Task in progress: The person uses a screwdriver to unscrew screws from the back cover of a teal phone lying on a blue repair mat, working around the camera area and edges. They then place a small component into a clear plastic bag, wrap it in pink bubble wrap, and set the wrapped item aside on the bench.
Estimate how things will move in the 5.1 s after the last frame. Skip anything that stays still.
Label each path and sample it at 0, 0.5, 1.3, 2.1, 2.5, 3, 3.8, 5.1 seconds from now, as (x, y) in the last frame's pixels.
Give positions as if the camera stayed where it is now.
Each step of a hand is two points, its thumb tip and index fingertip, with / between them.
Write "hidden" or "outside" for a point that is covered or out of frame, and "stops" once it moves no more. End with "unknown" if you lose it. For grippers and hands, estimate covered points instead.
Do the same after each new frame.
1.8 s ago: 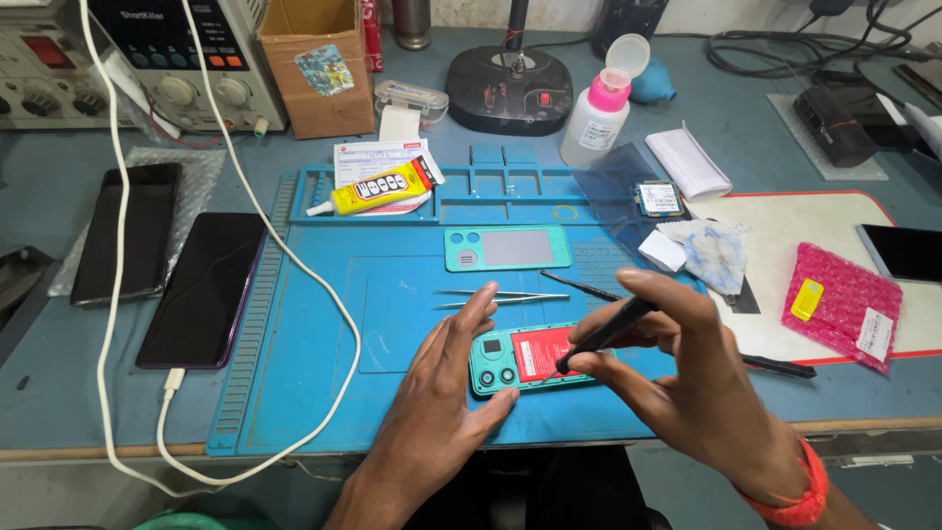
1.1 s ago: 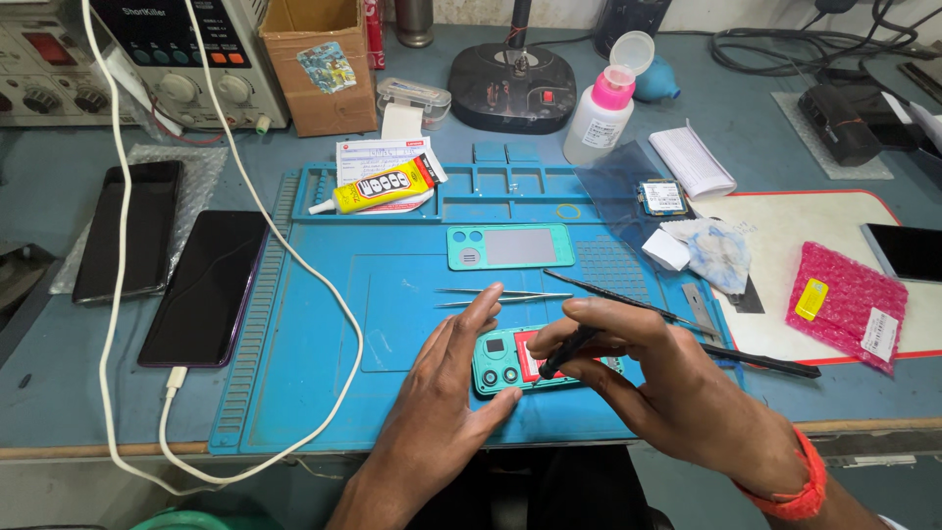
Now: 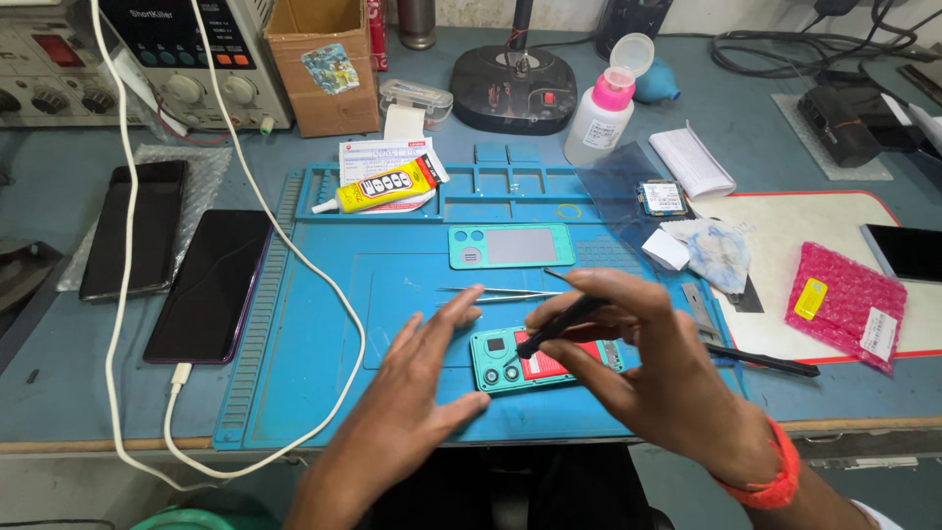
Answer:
black precision screwdriver: (556, 325) (507, 352) (515, 294) (496, 287) (557, 265) (555, 272) (540, 284) (614, 253)
right hand: (553, 359)/(578, 276) (521, 378)/(512, 308) (503, 332)/(505, 246) (495, 314)/(487, 237) (545, 293)/(563, 208) (550, 299)/(556, 227) (547, 317)/(536, 242) (593, 281)/(636, 196)

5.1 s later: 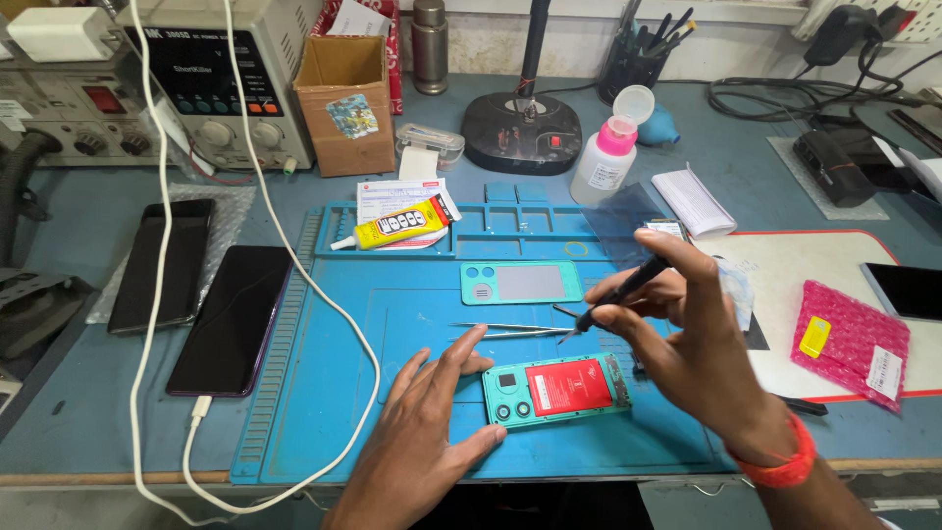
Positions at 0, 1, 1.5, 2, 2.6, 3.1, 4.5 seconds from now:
black precision screwdriver: (621, 290) (598, 314) (671, 297) (673, 300) (652, 305) (689, 303) (696, 370)
right hand: (601, 317)/(641, 236) (591, 336)/(597, 269) (651, 321)/(682, 241) (654, 326)/(683, 248) (641, 331)/(642, 263) (662, 329)/(706, 249) (672, 400)/(716, 330)

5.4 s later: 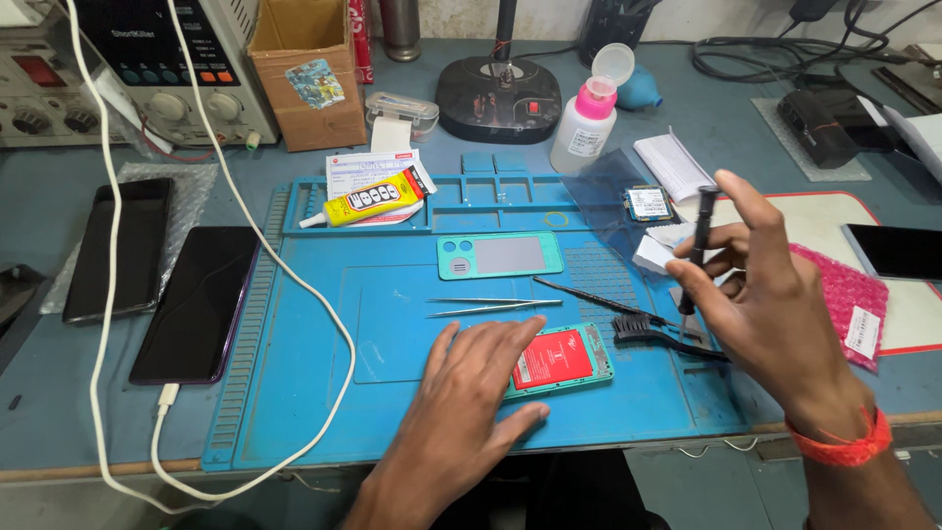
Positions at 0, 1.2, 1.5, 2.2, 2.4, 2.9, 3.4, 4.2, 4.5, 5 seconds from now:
black precision screwdriver: (698, 253) (624, 286) stops
teal phone with red battery: (539, 362) (486, 374) stops
small black component with white label: (648, 203) (648, 203) (648, 203) (661, 194) (674, 154) (536, 234) (528, 309) (565, 297) (632, 236) (608, 275)
clear bluish plastic bag: (614, 206) (614, 206) (614, 206) (619, 196) (619, 174) (475, 258) (410, 233) (477, 357) (487, 310) (468, 301)
left hand: (541, 412)/(533, 320) (480, 414)/(496, 325) (477, 404)/(491, 328) (480, 397)/(485, 335) (483, 381)/(477, 313) (474, 268)/(479, 251) (415, 256)/(408, 237) (491, 338)/(500, 300) (477, 303)/(465, 275) (469, 291)/(455, 255)
right hand: (673, 269)/(720, 173) (569, 337)/(558, 277) (557, 349)/(543, 298) (646, 209)/(658, 194) (653, 172)/(660, 169) (539, 234)/(516, 241) (536, 302)/(514, 302) (566, 299)/(557, 308) (629, 234)/(614, 241) (615, 291)/(604, 277)

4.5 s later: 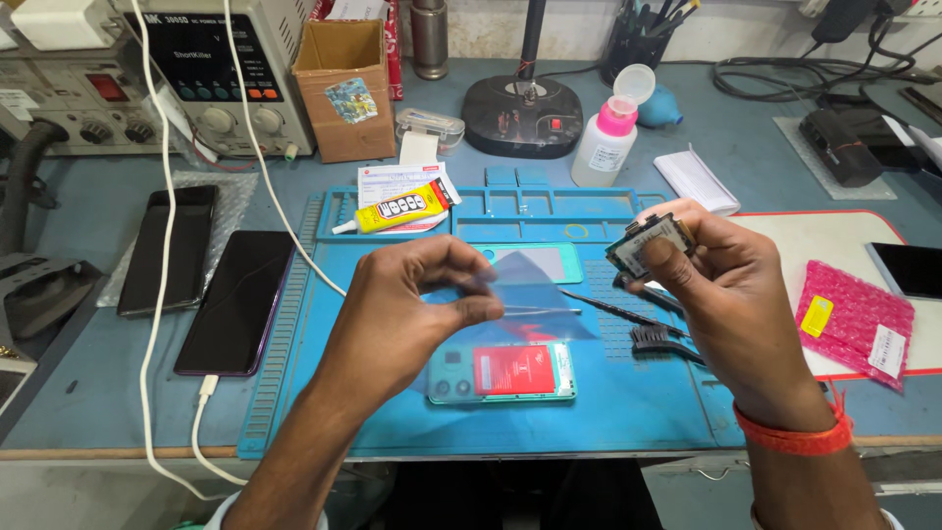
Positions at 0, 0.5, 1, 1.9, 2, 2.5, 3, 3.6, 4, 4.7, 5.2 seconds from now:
small black component with white label: (651, 247) (627, 284) (608, 280) (565, 258) (566, 257) (553, 289) (560, 275) (569, 252) (563, 252) (538, 310) (555, 318)
clear bluish plastic bag: (508, 317) (490, 307) (495, 315) (510, 342) (510, 341) (506, 334) (532, 288) (550, 237) (568, 224) (558, 253) (539, 278)
left hand: (498, 310)/(486, 283) (491, 299)/(478, 263) (502, 299)/(493, 267) (515, 307)/(508, 270) (514, 302)/(508, 267) (507, 278)/(505, 288) (500, 321)/(501, 254) (473, 279)/(469, 247) (463, 256)/(474, 220) (533, 299)/(542, 274) (488, 267)/(506, 255)
right hand: (648, 246)/(633, 253) (633, 302)/(622, 288) (608, 300)/(602, 286) (582, 264)/(591, 234) (587, 268)/(591, 238) (571, 300)/(567, 281) (598, 267)/(575, 246) (638, 213)/(617, 212) (635, 222)/(633, 211) (608, 214)/(614, 190) (576, 261)/(563, 249)

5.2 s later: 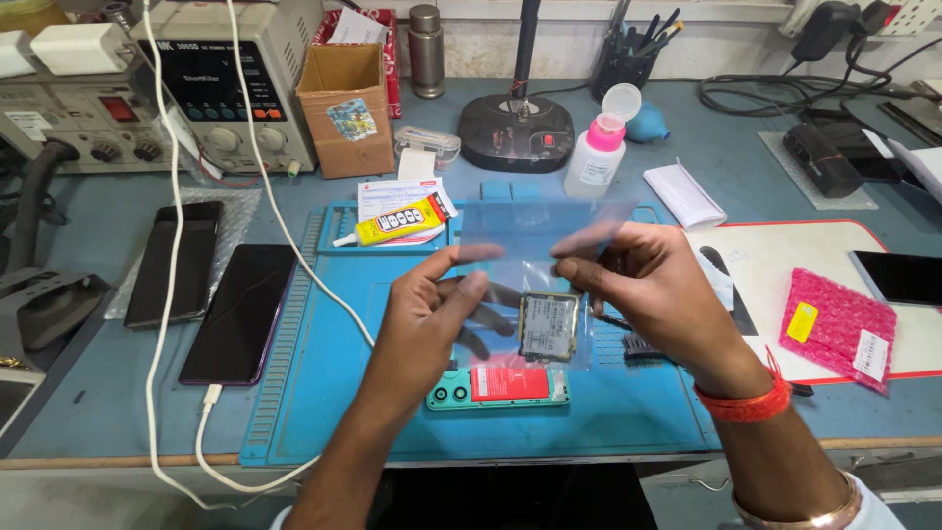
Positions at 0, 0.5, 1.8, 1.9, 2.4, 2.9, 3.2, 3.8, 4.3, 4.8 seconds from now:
small black component with white label: (548, 325) (543, 321) (543, 310) (534, 320) (542, 340) (533, 348) hidden hidden hidden hidden
clear bluish plastic bag: (533, 287) (538, 311) (539, 295) (526, 305) (535, 330) (524, 333) (529, 345) (560, 315) (550, 274) (541, 232)
pink bubble wrap pouch: (839, 327) (839, 327) (839, 327) (839, 327) (831, 327) (773, 265) (552, 286) (509, 297) (536, 336) (546, 308)
left hand: (484, 277)/(501, 265) (503, 296)/(494, 253) (524, 300)/(529, 285) (518, 306)/(519, 282) (536, 332)/(521, 266) (518, 330)/(504, 273) (532, 322)/(487, 267) (526, 329)/(518, 280) (530, 335)/(527, 283) (480, 311)/(481, 262)
right hand: (570, 271)/(556, 259) (598, 271)/(573, 261) (577, 315)/(583, 266) (632, 323)/(648, 252) (812, 369)/(833, 316) (787, 304)/(793, 283) (584, 308)/(599, 285) (541, 325)/(537, 273) (549, 323)/(536, 301) (599, 272)/(591, 266)

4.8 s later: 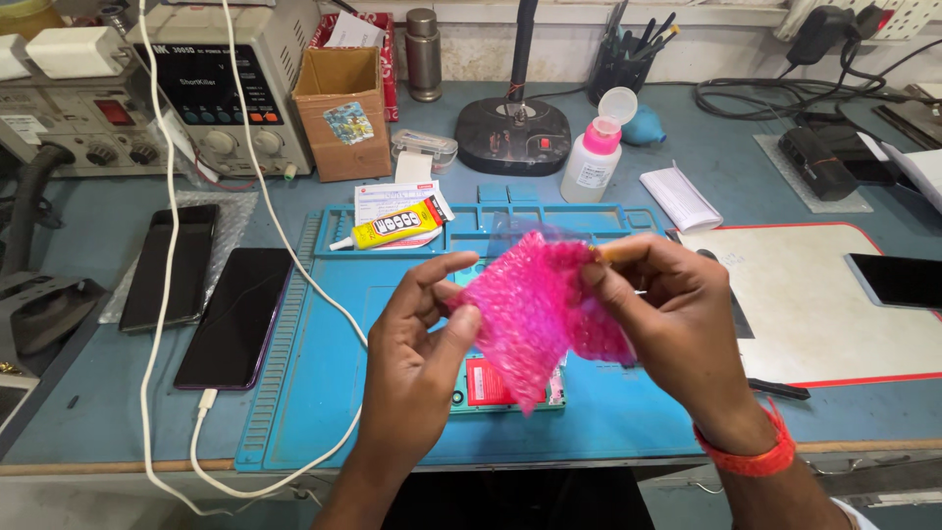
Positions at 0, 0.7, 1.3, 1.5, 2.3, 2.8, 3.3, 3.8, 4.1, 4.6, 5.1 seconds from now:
small black component with white label: hidden (533, 328) (514, 335) (496, 352) (588, 323) (555, 361) (535, 319) (547, 318) (555, 317) (667, 196) (578, 343)
clear bluish plastic bag: (537, 236) (523, 291) (516, 305) (507, 308) (589, 261) (529, 351) (518, 316) (525, 302) (546, 321) (659, 217) (571, 345)
pink bubble wrap pouch: (540, 312) (392, 303) (402, 308) (398, 310) (425, 323) (480, 407) (481, 376) (510, 374) (502, 375) (485, 347) (473, 340)
left hand: (476, 314)/(478, 265) (392, 260)/(386, 258) (385, 262)/(389, 251) (377, 266)/(381, 257) (399, 280)/(416, 251) (499, 313)/(515, 354) (498, 307)/(512, 311) (470, 286)/(500, 322) (475, 276)/(506, 330) (505, 310)/(457, 194) (513, 319)/(498, 231)
right hand: (595, 275)/(588, 269) (530, 319)/(548, 251) (549, 300)/(560, 257) (545, 305)/(535, 308) (638, 218)/(630, 217) (564, 290)/(562, 299) (553, 311)/(551, 267) (533, 330)/(531, 309) (548, 329)/(535, 298) (678, 224)/(663, 203) (619, 340)/(568, 322)

